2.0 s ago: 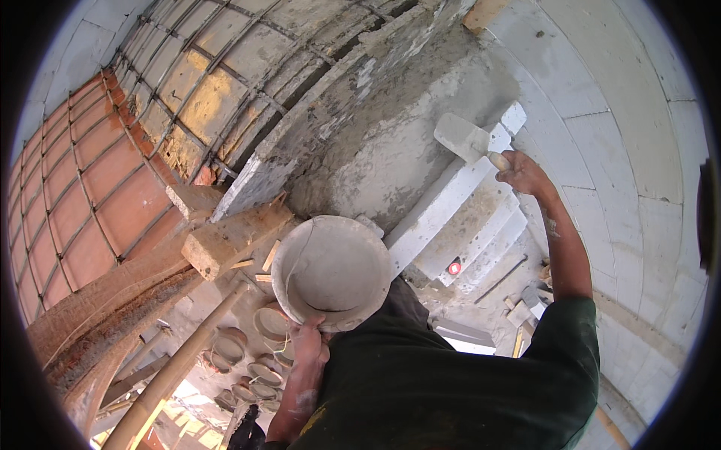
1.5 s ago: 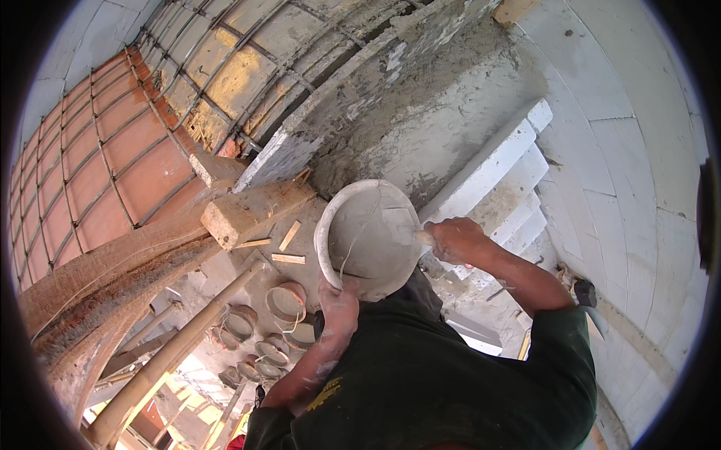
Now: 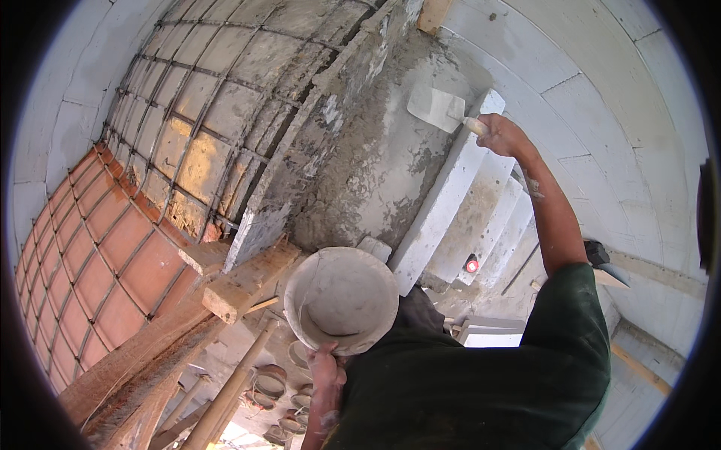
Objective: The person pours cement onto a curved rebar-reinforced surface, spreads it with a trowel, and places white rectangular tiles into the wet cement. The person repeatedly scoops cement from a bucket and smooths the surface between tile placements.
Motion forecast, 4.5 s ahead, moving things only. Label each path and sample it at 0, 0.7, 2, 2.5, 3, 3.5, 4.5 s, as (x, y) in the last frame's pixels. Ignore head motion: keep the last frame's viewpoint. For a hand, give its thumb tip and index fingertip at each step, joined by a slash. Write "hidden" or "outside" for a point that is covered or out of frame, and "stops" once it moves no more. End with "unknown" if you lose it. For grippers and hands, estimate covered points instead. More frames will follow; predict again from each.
white mortar bucket: (340, 300) (360, 297) (468, 315) stops
trowel with pale wooden handle: (444, 111) (380, 307) (464, 325) stops
orange cement bucket: hidden (414, 368) (414, 368) (399, 358) (423, 375) (453, 383) (431, 247)
left hand: (334, 343)/(320, 333) (329, 335)/(327, 303) (346, 332)/(345, 314) (384, 348)/(381, 335) (398, 336)/(394, 326) (445, 303)/(459, 298) (407, 255)/(436, 253)
right hand: (482, 138)/(481, 127) (385, 345)/(404, 329) (465, 317)/(461, 318) (398, 377)/(394, 377) (427, 386)/(418, 391) outside/(467, 449) (429, 226)/(449, 213)

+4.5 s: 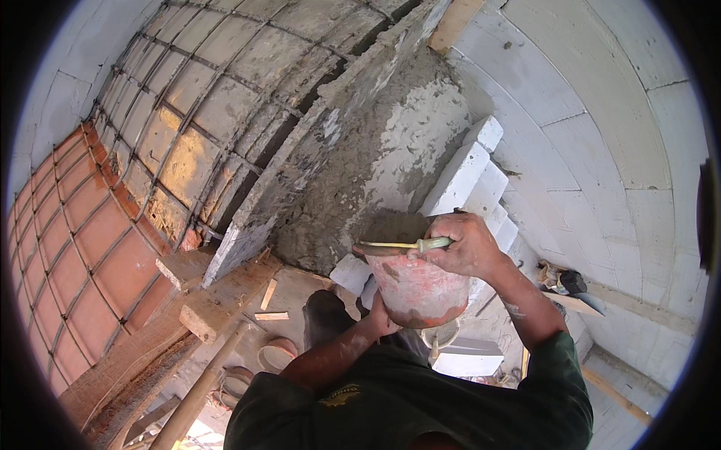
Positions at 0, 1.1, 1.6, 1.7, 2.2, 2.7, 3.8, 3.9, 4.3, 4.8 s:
orange cement bucket: (415, 273) (440, 141) (434, 146) (435, 147) (449, 114) (503, 45) (484, 58) (452, 37) (445, 74) (426, 325)
left hand: (388, 276)/(417, 276) (395, 194)/(397, 196) (442, 154)/(404, 133) (443, 147)/(405, 120) (462, 94)/(432, 63) outside outside outside outside (406, 257)/(403, 245)
right hand: (417, 255)/(438, 243) (477, 80)/(484, 99) (479, 145)/(469, 146) (478, 150)/(467, 149) (488, 140)/(479, 135) (494, 77)/(485, 75) (467, 97)/(461, 99) (461, 96)/(450, 99) (471, 133)/(452, 136) (437, 371)/(427, 365)

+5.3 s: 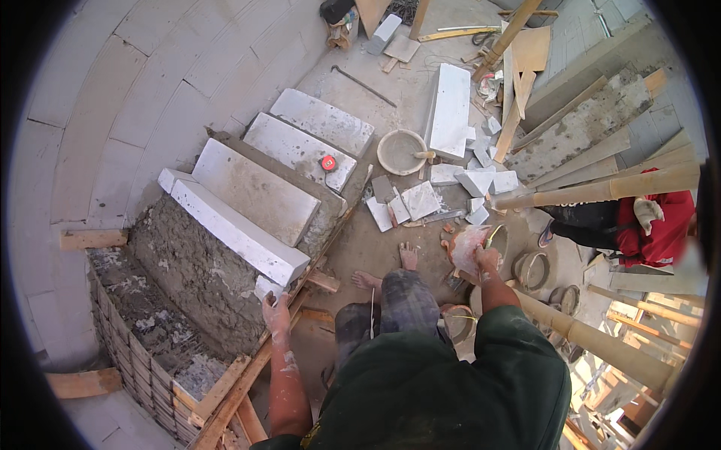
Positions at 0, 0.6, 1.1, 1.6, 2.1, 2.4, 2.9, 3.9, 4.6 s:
orange cement bucket: (470, 250) (504, 233) hidden hidden hidden hidden hidden hidden hidden
trowel with reddish handle: (385, 195) (385, 195) (390, 216) (201, 258) (167, 214) (173, 201) (177, 229) (164, 199) (172, 204)
left hand: (283, 293)/(270, 291) (250, 245)/(224, 239) (257, 244)/(230, 241) (258, 286)/(254, 283) (258, 299)/(254, 297) (260, 296)/(257, 293) (259, 302)/(256, 299) (252, 310)/(248, 308) (250, 316)/(246, 313)
right hand: (474, 244)/(479, 253) (401, 228)/(408, 223) (405, 231)/(408, 232) (238, 263)/(244, 264) (171, 214)/(182, 215) (173, 205)/(184, 207) (184, 228)/(193, 221) (171, 208)/(173, 199) (171, 209)/(173, 204)

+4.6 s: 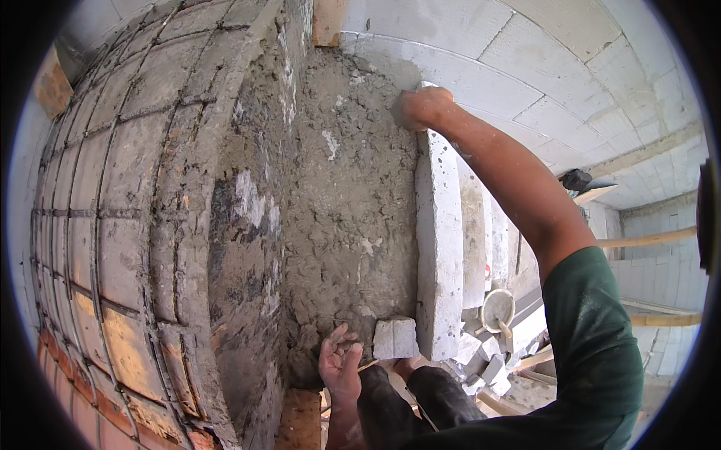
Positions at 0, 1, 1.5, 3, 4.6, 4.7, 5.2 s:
trowel with reddish handle: (403, 110) (414, 143) (428, 292) hidden (471, 244) stops
left hand: (358, 344)/(343, 326) (369, 344)/(355, 326) (391, 353)/(375, 334) (397, 360)/(388, 320) (454, 315)/(442, 275) (457, 304)/(453, 264) (456, 377)/(455, 356)
right hand: (417, 122)/(416, 118) (436, 148)/(444, 152) (459, 288)/(465, 281) (449, 333)/(430, 322) (466, 281)/(471, 274) (464, 296)/(472, 289) (428, 399)/(424, 402)

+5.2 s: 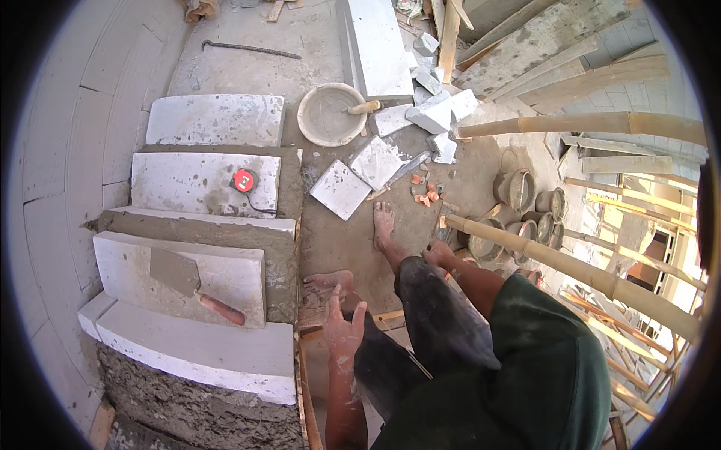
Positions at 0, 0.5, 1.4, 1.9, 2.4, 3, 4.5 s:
chunky white block piece: (443, 146) (443, 146) (388, 194) (411, 262) (394, 285) hidden (268, 400)
flat speckled white block piece: hidden hidden (440, 158) (411, 211) (242, 398) (229, 385) (234, 377)
left hand: (362, 305)/(337, 288) (386, 264)/(368, 260) (384, 190)/(384, 190) (403, 263)/(393, 256) (359, 320)/(355, 302) (338, 328)/(340, 306) (237, 421)/(230, 400)
right hand: (420, 253)/(426, 250) (424, 166)/(438, 164) (435, 158)/(454, 157) (414, 200)/(403, 206) (248, 425)/(210, 368) (242, 396)/(212, 382) (269, 439)/(214, 411)

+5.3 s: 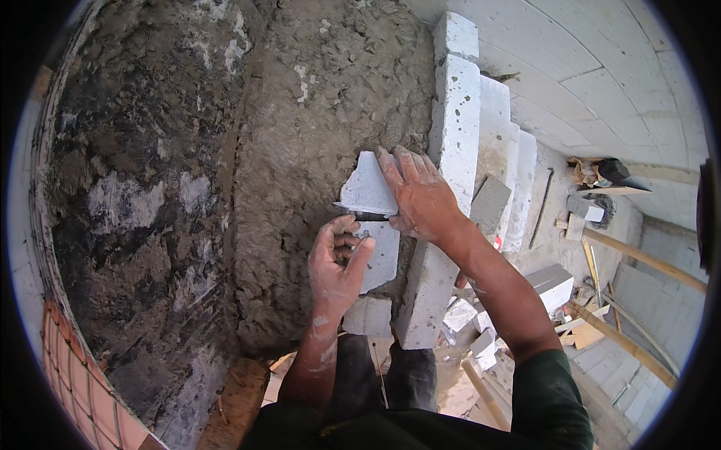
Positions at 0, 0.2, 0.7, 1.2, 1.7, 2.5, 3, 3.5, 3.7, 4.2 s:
chunky white block piece: (371, 186) (379, 168) (374, 179) (372, 175) (423, 188) hidden hidden hidden hidden hidden
small squarish white block piece: (503, 335) (503, 335) (503, 335) (503, 335) (503, 335) (503, 335) (506, 339) (484, 356) (467, 344) (459, 344)
small jagged white block piece: hidden hidden hidden hidden hidden (512, 342) (509, 345) (490, 356) (479, 347) (470, 327)
left hand: (370, 242)/(351, 219) (367, 241)/(349, 219) (365, 244)/(349, 222) (376, 249)/(359, 224) (428, 259)/(411, 228) (467, 363)/(464, 352) (461, 355)/(457, 349) (488, 349)/(481, 343) (473, 331)/(466, 331) (460, 344)/(459, 328)
right hand: (396, 215)/(387, 147) (400, 204)/(389, 141) (398, 205)/(385, 145) (393, 196)/(381, 146) (500, 276)/(517, 262) (484, 351)/(486, 356) (499, 339)/(503, 342) (482, 377)/(488, 367) (485, 361)/(482, 352) (501, 332)/(502, 333)

